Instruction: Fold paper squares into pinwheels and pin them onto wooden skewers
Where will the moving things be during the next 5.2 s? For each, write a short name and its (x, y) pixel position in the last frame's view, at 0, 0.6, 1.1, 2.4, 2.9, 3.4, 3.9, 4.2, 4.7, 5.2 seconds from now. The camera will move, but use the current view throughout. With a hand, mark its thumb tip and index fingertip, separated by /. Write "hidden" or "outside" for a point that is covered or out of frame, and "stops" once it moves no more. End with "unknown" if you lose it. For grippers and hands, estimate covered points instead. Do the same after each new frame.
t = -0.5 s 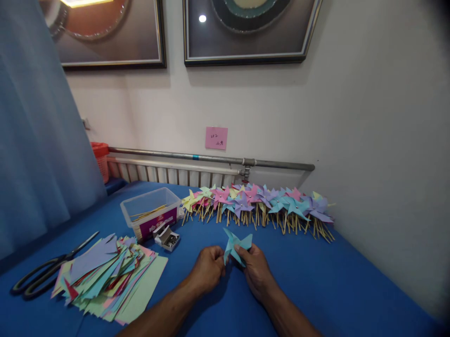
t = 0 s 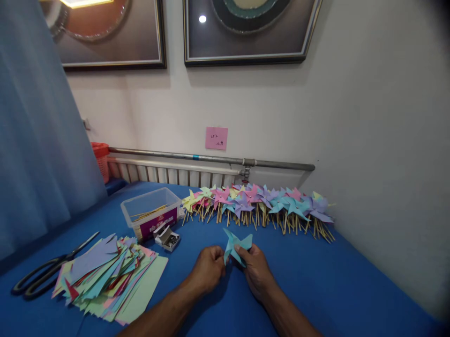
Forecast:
light blue paper pinwheel on a skewer: (236, 247) (240, 241) (243, 238) (233, 225) (232, 221) (231, 221) (231, 220) (233, 221) (230, 221) (229, 219)
left hand: (227, 257)/(225, 263) (227, 255)/(224, 260) (226, 261)/(224, 266) (222, 250)/(219, 257) (221, 248)/(219, 255) (220, 248)/(218, 254) (221, 247)/(219, 252) (221, 249)/(219, 254) (220, 247)/(219, 253) (219, 246)/(217, 252)
right hand: (234, 241)/(235, 245) (240, 238)/(242, 239) (245, 235)/(245, 236) (253, 233)/(255, 224) (236, 243)/(230, 243) (240, 241)/(237, 232) (252, 233)/(255, 222) (247, 236)/(248, 224) (236, 244)/(232, 244) (231, 250)/(227, 248)

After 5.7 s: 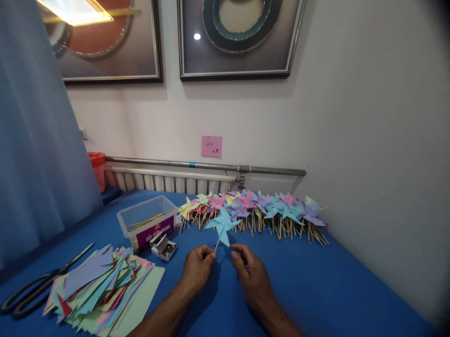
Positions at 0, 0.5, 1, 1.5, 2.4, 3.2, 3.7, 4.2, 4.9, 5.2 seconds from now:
light blue paper pinwheel on a skewer: (223, 225) (230, 229) (227, 225) (226, 225) (221, 220) (222, 223) (225, 223) (222, 227) (217, 225) (234, 216)
left hand: (216, 252)/(214, 259) (217, 258)/(217, 264) (215, 254)/(214, 261) (214, 253)/(214, 259) (219, 252)/(212, 256) (222, 253)/(217, 259) (226, 255)/(220, 261) unknown
right hand: (233, 250)/(230, 244) (248, 239)/(248, 228) (231, 253)/(228, 260) (234, 250)/(231, 257) (221, 262)/(224, 273) (219, 265)/(220, 274) (220, 264)/(222, 271) (221, 267)/(220, 274) (217, 275)/(214, 281) (202, 303)/(204, 303)

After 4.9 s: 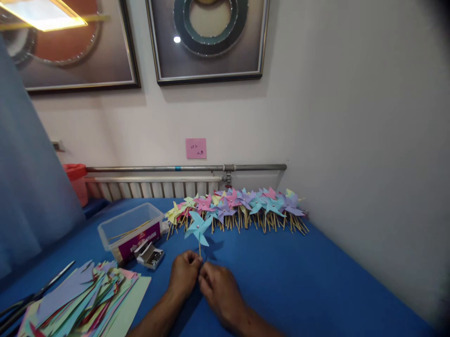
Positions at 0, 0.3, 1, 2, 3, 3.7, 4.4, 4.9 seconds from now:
light blue paper pinwheel on a skewer: (199, 227) (217, 215) (228, 203) stops
lavender paper square: (64, 293) (64, 293) (64, 293) (64, 293) (64, 293) (72, 278) (30, 278) (168, 241)
left hand: (201, 256)/(199, 262) (212, 242)/(212, 247) (226, 224)/(226, 226) (195, 265)/(198, 275) (51, 307)/(62, 303) (60, 295)/(68, 296) (10, 286)/(12, 286) (157, 235)/(156, 240)
right hand: (203, 276)/(201, 282) (189, 306)/(191, 305) (191, 304)/(191, 302) (199, 279)/(196, 286) (200, 272)/(208, 284) (200, 272)/(208, 284) (200, 272)/(208, 284) (203, 263)/(209, 278)

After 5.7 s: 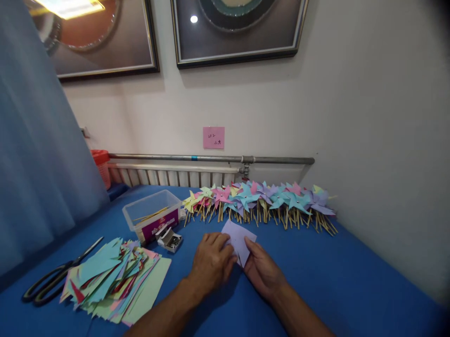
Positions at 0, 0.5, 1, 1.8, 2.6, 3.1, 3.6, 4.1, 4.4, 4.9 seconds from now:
lavender paper square: (238, 241) (230, 249) (231, 250) (236, 251) (234, 246) (233, 250) (231, 251) stops
left hand: (233, 252)/(234, 251) (224, 237)/(218, 238) (222, 238)/(216, 239) (219, 247)/(229, 246) (229, 246)/(227, 246) (230, 247)/(225, 248) (230, 250)/(223, 249) (230, 249)/(222, 249) (229, 248)/(221, 249) (226, 248)/(219, 249)
right hand: (243, 234)/(237, 234) (236, 239)/(226, 234) (234, 242)/(227, 239) (235, 240)/(229, 242) (234, 243)/(231, 242) (232, 246)/(229, 246) (230, 247)/(228, 247) (228, 248)/(228, 247) (233, 243)/(229, 242) (236, 240)/(231, 237)

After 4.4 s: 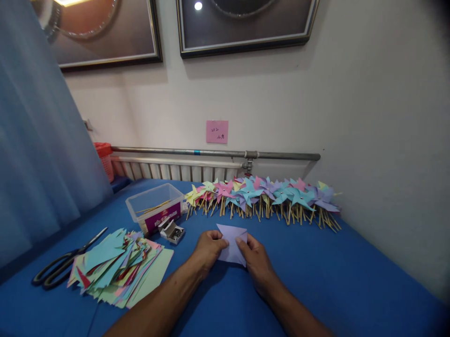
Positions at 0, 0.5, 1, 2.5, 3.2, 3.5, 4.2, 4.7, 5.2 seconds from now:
lavender paper square: (231, 244) (230, 244) (231, 249) (232, 253) (233, 253) (233, 253) (229, 245) (223, 241) (223, 243)
left hand: (231, 241)/(223, 242) (227, 241)/(221, 242) (231, 245)/(222, 245) (230, 250)/(225, 247) (230, 249)/(228, 247) (229, 249)/(228, 247) (226, 241)/(222, 240) (222, 239)/(217, 238) (222, 240)/(219, 239)
right hand: (235, 236)/(230, 236) (238, 233)/(233, 230) (237, 236)/(234, 243) (234, 250)/(232, 240) (236, 250)/(233, 240) (236, 250)/(233, 241) (240, 235)/(239, 225) (234, 248)/(227, 241) (232, 248)/(229, 250)

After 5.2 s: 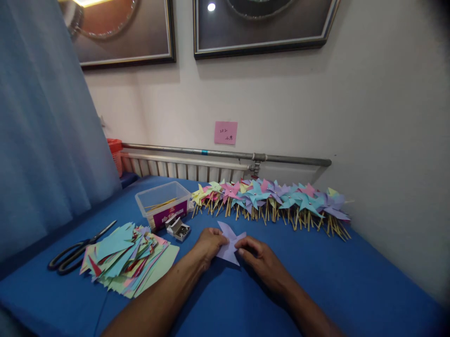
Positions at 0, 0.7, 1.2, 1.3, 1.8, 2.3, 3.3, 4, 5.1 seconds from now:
left hand: (229, 241)/(225, 239) (232, 245)/(227, 243) (234, 245)/(228, 244) (234, 245)/(228, 243) (234, 244)/(229, 243) (236, 244)/(229, 244) (236, 245)/(230, 244) (230, 237)/(227, 235) (233, 238)/(232, 233)
right hand: (239, 249)/(236, 250) (237, 242)/(241, 249) (238, 243)/(241, 250) (238, 244)/(241, 250) (239, 244)/(245, 225) (238, 244)/(245, 225) (238, 242)/(241, 231) (241, 241)/(243, 224) (237, 243)/(238, 253)

